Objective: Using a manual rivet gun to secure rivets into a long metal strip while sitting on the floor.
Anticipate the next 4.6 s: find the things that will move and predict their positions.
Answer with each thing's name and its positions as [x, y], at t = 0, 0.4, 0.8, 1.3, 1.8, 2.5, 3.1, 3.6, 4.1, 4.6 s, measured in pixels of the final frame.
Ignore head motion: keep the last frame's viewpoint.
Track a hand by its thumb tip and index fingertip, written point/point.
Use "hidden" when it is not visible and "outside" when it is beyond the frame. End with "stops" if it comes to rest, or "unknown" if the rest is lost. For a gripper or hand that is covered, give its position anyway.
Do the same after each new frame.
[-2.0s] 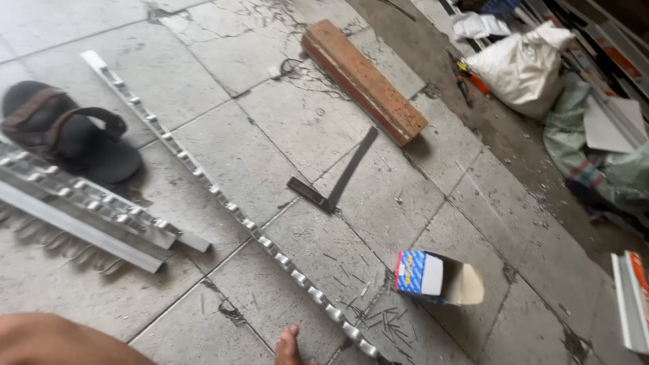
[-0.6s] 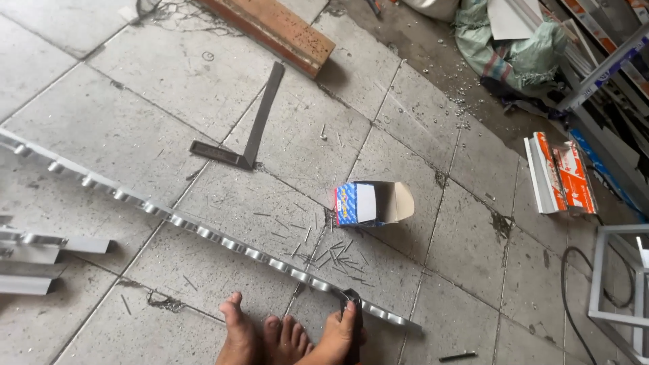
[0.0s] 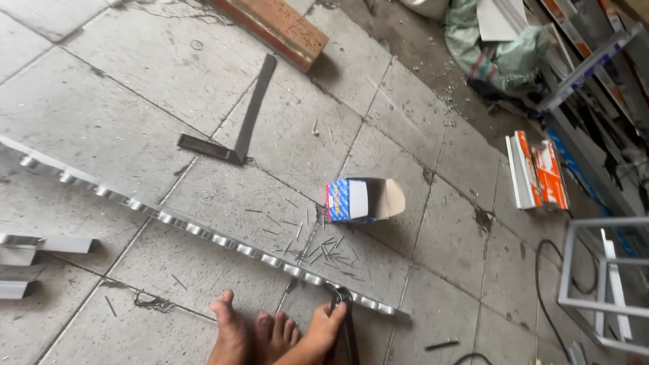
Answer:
rivet gun with orange handles: [345, 330] [351, 341] [352, 339] [355, 347] [361, 360] outside outside outside [433, 315] [389, 314]
left hand: [343, 306]/[344, 316] [345, 308]/[347, 321] [346, 301]/[353, 319] [349, 305]/[356, 329] [356, 319]/[362, 339] [361, 322]/[366, 346] [362, 336]/[363, 361] [386, 352]/[378, 364] [437, 333]/[416, 311] [407, 331]/[391, 297]
right hand: [263, 317]/[269, 314] outside outside outside outside outside outside outside outside outside

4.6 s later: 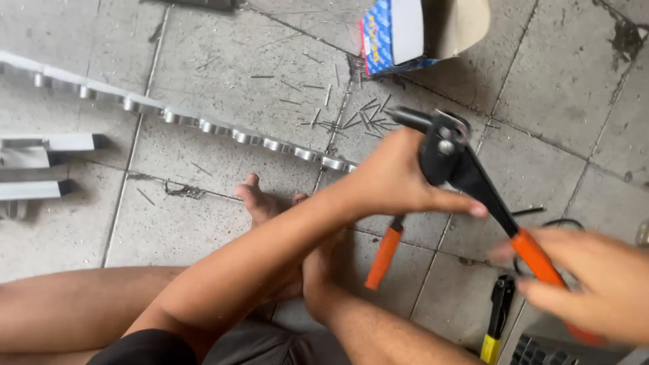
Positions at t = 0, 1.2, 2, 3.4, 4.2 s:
rivet gun with orange handles: [451, 177] [421, 198] [348, 192] [376, 176] [375, 167]
small silver rivet: hidden hidden hidden [427, 80] [380, 162]
left hand: [473, 212]/[455, 164] [373, 217]/[367, 145] [346, 213]/[335, 188] [355, 197]/[343, 179] [339, 183]/[334, 174]
right hand: [533, 289]/[504, 264] [418, 203]/[417, 235] [411, 90]/[399, 78] [430, 80]/[426, 67] [396, 178]/[372, 155]

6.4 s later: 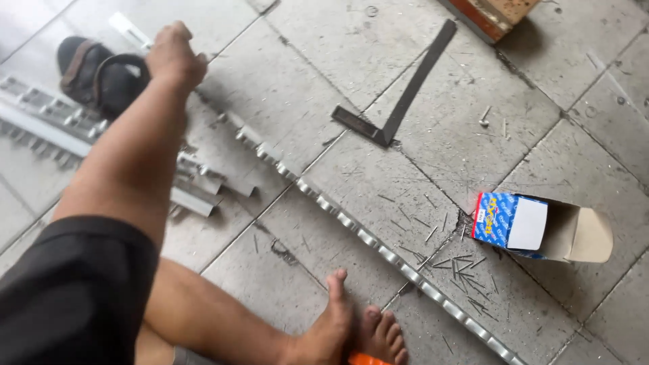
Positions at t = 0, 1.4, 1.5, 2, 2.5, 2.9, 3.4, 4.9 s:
rivet gun with orange handles: [367, 359] outside outside outside outside outside outside outside
long wavy aluminium strip: [319, 200] [362, 250] stops
left hand: [194, 59]/[187, 45] outside outside outside outside outside outside outside
right hand: [364, 312]/[378, 313] outside outside outside outside outside outside/[496, 346] outside

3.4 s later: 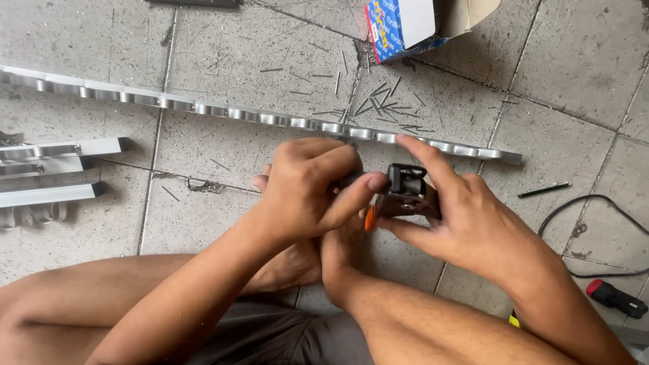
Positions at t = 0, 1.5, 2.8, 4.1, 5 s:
rivet gun with orange handles: [401, 195] [429, 182] [435, 180] [432, 176] [430, 176]
left hand: [378, 175]/[344, 189] [380, 193]/[376, 186] [440, 135]/[453, 159] [427, 135]/[440, 153] [422, 147]/[437, 157]
right hand: [389, 230]/[397, 135] [439, 203]/[424, 220] [449, 189]/[439, 220] [424, 228]/[429, 225] [415, 224]/[419, 223]

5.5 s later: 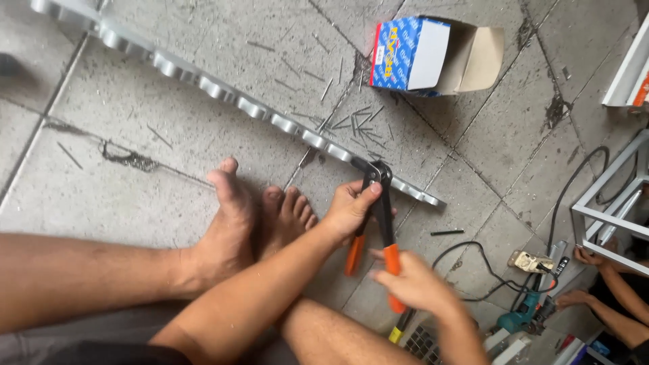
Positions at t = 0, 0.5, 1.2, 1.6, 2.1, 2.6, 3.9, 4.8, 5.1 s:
rivet gun with orange handles: [377, 215] [370, 213] [374, 211] [386, 220] [373, 218] [371, 222] [376, 220] [377, 221] [386, 226]
left hand: [379, 186]/[384, 195] [378, 182]/[379, 196] [384, 187]/[388, 196] [385, 192]/[390, 198] [380, 191]/[384, 192] [377, 185]/[380, 198] [396, 188]/[396, 214] [395, 187]/[397, 215] [408, 204]/[401, 217]
right hand: [382, 276]/[380, 261] [346, 266]/[351, 260] [348, 257]/[349, 250] [410, 299]/[396, 270] [367, 274]/[366, 279] [343, 262]/[347, 254] [348, 250]/[355, 258] [349, 248]/[354, 265] [390, 277]/[389, 279]

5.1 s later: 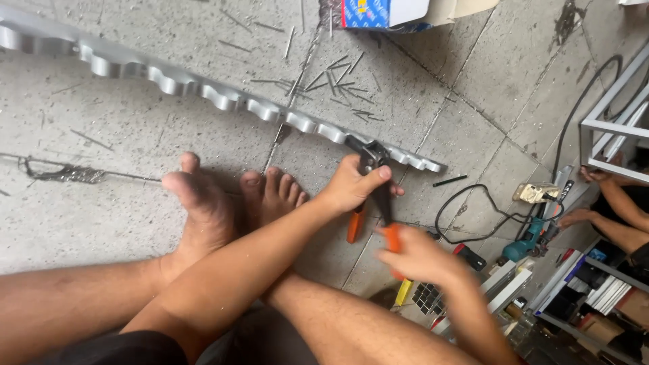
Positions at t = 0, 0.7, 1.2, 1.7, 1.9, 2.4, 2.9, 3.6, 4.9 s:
rivet gun with orange handles: [376, 195] [370, 194] [387, 202] [367, 194] [374, 198] [370, 197] [369, 198] [432, 208] [367, 294]
left hand: [396, 168]/[392, 182] [388, 160]/[390, 184] [396, 170]/[391, 185] [382, 159]/[385, 184] [386, 159]/[387, 185] [380, 157]/[385, 186] [397, 171]/[389, 191] [444, 261]/[441, 223] [229, 213]/[227, 189]
right hand: [386, 248]/[385, 249] [347, 227]/[349, 237] [415, 270]/[414, 263] [341, 230]/[350, 228] [365, 250]/[372, 247] [337, 239]/[344, 242] [342, 236]/[343, 234] [475, 323]/[455, 306] [370, 284]/[367, 291]

